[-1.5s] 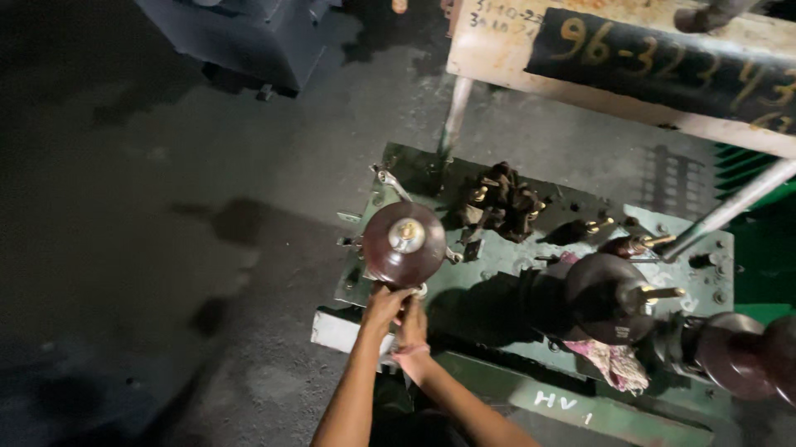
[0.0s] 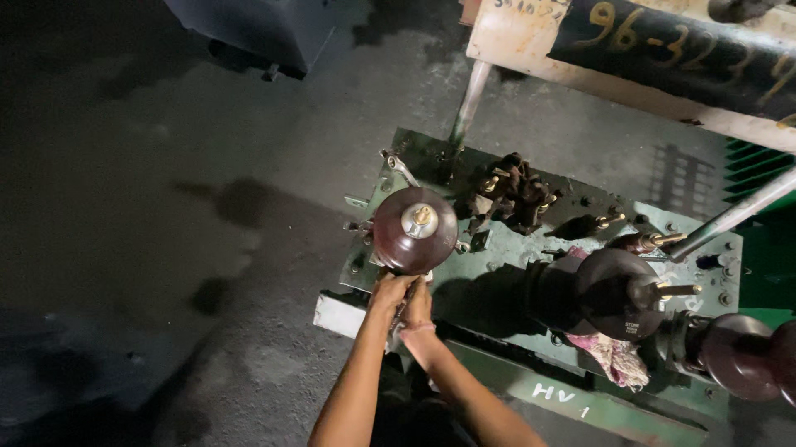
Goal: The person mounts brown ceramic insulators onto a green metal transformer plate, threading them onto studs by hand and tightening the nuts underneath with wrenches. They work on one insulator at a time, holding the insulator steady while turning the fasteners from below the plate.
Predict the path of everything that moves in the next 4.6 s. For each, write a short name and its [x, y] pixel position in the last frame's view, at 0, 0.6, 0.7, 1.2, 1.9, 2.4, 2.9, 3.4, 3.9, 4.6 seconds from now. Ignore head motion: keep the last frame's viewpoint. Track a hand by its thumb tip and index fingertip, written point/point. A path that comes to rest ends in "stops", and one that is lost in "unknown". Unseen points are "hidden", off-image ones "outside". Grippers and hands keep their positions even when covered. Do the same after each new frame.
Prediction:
silver open-ended wrench: [403, 309] [492, 259] [478, 286] [406, 318] [478, 280] [428, 289] [470, 246] [435, 281] [423, 295] [403, 316]
left hand: [423, 268]/[422, 266] [429, 270]/[430, 269] [430, 274]/[432, 272] [424, 273]/[425, 273] [429, 271]/[436, 270] [435, 259]/[426, 262] [443, 245]/[445, 246] [435, 251]/[430, 249] [430, 255]/[433, 255] [413, 269]/[410, 278]
right hand: [424, 265]/[402, 264] [462, 251]/[472, 257] [461, 266]/[467, 279] [421, 271]/[410, 276] [452, 272]/[469, 271] [421, 260]/[413, 257] [448, 229]/[455, 207] [429, 258]/[437, 256] [446, 269]/[453, 272] [411, 275]/[399, 277]

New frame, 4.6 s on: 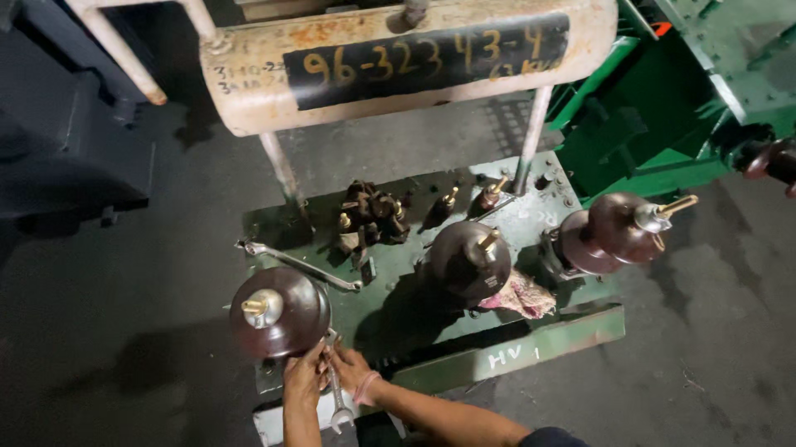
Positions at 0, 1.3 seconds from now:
silver open-ended wrench: [336, 385] [328, 367]

